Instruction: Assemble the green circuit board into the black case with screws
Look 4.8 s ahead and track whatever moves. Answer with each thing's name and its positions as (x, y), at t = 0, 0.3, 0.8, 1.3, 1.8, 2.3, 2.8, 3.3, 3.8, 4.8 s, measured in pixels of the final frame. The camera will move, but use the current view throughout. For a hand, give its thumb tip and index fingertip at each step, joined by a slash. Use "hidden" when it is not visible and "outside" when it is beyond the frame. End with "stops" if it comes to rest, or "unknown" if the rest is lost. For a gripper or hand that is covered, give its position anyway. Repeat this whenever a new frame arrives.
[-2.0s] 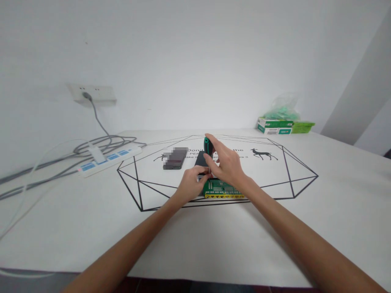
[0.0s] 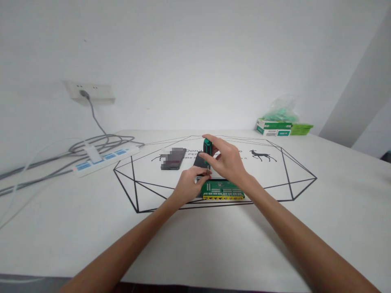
green and black screwdriver: (208, 150) (208, 150) (205, 152) (246, 125) (251, 171) (246, 173) (238, 175) (238, 175) (238, 175) hidden
green circuit board on black base plate: (223, 190) (223, 190) (223, 190) (222, 189) (224, 189) (221, 154) (251, 149) (243, 147) (227, 146) (220, 167)
black case cover: (199, 162) (199, 162) (199, 162) (199, 162) (199, 162) (201, 163) (202, 164) (197, 154) (206, 174) (209, 173)
left hand: (208, 176)/(212, 177) (207, 175)/(211, 177) (207, 177)/(212, 177) (212, 176)/(216, 172) (222, 200)/(224, 185) (209, 141)/(216, 152) (216, 155)/(208, 156) (197, 147)/(204, 151) (203, 163)/(205, 165) (213, 164)/(213, 165)
right hand: (203, 154)/(202, 138) (204, 155)/(205, 134) (198, 158)/(200, 142) (240, 125)/(252, 106) (244, 167)/(247, 161) (221, 159)/(231, 170) (249, 150)/(255, 164) (244, 147)/(250, 163) (230, 145)/(236, 158) (220, 164)/(234, 176)

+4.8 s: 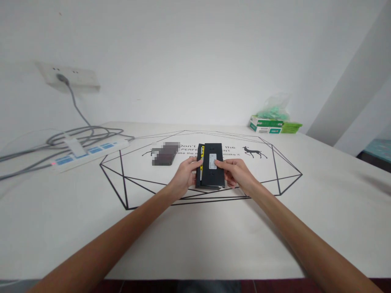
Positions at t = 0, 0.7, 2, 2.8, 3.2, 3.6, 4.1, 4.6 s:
black case cover: (201, 170) (200, 169) (200, 168) (202, 170) (202, 166) (202, 165) (207, 164) (207, 163)
left hand: (205, 161)/(205, 161) (204, 160)/(205, 160) (208, 160)/(207, 156) (209, 161)/(209, 158) (210, 163)/(206, 155) (211, 164)/(208, 154) (211, 166)/(204, 149) (211, 164)/(209, 149)
right hand: (213, 161)/(226, 173) (214, 160)/(226, 173) (212, 163)/(225, 173) (213, 164)/(225, 174) (213, 165)/(221, 171) (213, 167)/(219, 173) (214, 167)/(217, 173) (213, 166)/(215, 172)

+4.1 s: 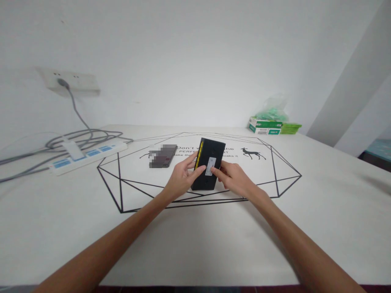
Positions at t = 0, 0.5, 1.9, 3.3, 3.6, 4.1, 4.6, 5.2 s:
green and black screwdriver: hidden hidden (227, 173) (237, 152) stops
green circuit board on black base plate: (208, 164) (207, 164) (181, 179) (184, 181) stops
black case cover: (204, 165) (203, 164) (181, 185) (184, 186) stops
left hand: (207, 167)/(201, 151) (207, 165)/(205, 150) (192, 190)/(198, 170) (210, 182)/(210, 175) (211, 179)/(212, 178) (210, 177)/(212, 180) stops
right hand: (211, 169)/(214, 175) (210, 168)/(212, 174) (221, 169)/(228, 169) (240, 147)/(245, 148) stops

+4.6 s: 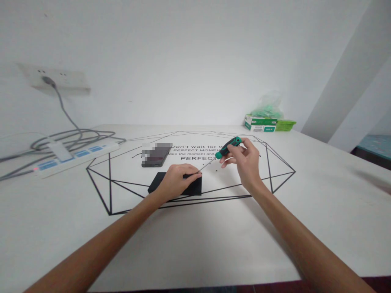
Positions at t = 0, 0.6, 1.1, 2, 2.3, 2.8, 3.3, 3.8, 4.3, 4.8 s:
green and black screwdriver: (225, 151) (223, 151) (230, 147) (233, 145) (232, 145) (232, 155) (230, 167) stops
green circuit board on black base plate: (176, 181) (176, 181) (175, 182) (179, 172) (180, 174) (179, 176) (175, 182) (175, 182) (175, 178) (174, 178)
black case cover: (176, 186) (176, 186) (175, 187) (182, 177) (183, 177) (180, 180) (175, 186) (175, 186) (175, 182) (174, 182)
left hand: (202, 174)/(201, 179) (202, 174)/(202, 178) (203, 197)/(200, 167) (200, 183)/(200, 160) (201, 185)/(201, 161) (204, 188)/(202, 165) (204, 197)/(202, 174) (204, 197)/(202, 175) (202, 191)/(201, 173) (202, 190)/(201, 173)
right hand: (227, 145)/(233, 146) (226, 146)/(233, 145) (234, 143)/(240, 143) (237, 140)/(243, 141) (236, 141)/(242, 142) (232, 145)/(237, 150) (232, 157)/(235, 164) (230, 160)/(240, 172) (231, 159)/(236, 170) (225, 166)/(234, 167)

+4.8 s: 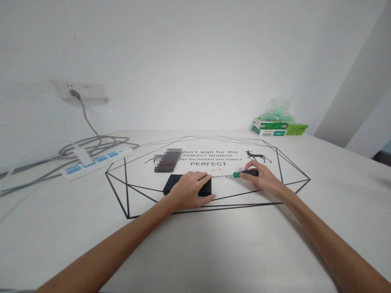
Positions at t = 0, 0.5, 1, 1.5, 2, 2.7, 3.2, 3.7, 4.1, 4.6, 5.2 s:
green and black screwdriver: (242, 174) (242, 175) (242, 174) (243, 175) (242, 174) (242, 173) (243, 173) (243, 177) (243, 176) (242, 174) (251, 166)
right hand: (238, 172)/(246, 173) (237, 174)/(247, 177) (237, 180)/(246, 174) (239, 175)/(247, 175) (239, 171)/(251, 179) (238, 173)/(245, 170) (239, 171)/(249, 176) (238, 171)/(254, 183) (238, 171)/(251, 181) (239, 167)/(250, 179) (246, 160)/(253, 164)

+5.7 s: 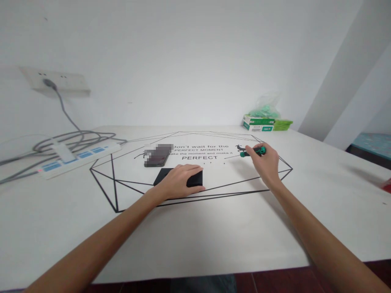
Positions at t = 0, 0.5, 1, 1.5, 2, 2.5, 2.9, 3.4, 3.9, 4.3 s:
green and black screwdriver: (249, 153) (247, 154) (241, 155) (229, 161) (229, 161) (229, 162) (229, 161) (230, 159) (235, 159) (233, 160)
left hand: (204, 189)/(205, 171) (204, 189)/(205, 171) (202, 175)/(201, 169) (203, 176)/(202, 174) (201, 173)/(202, 172) (200, 173)/(202, 175) (200, 172)/(202, 175) (202, 181)/(204, 167) (199, 183)/(199, 159) (198, 180)/(197, 158)
right hand: (247, 146)/(252, 152) (245, 148)/(250, 153) (239, 147)/(245, 153) (227, 152)/(233, 159) (227, 153)/(234, 159) (227, 153)/(234, 159) (226, 153)/(234, 159) (228, 153)/(234, 157) (233, 152)/(239, 157) (231, 152)/(237, 158)

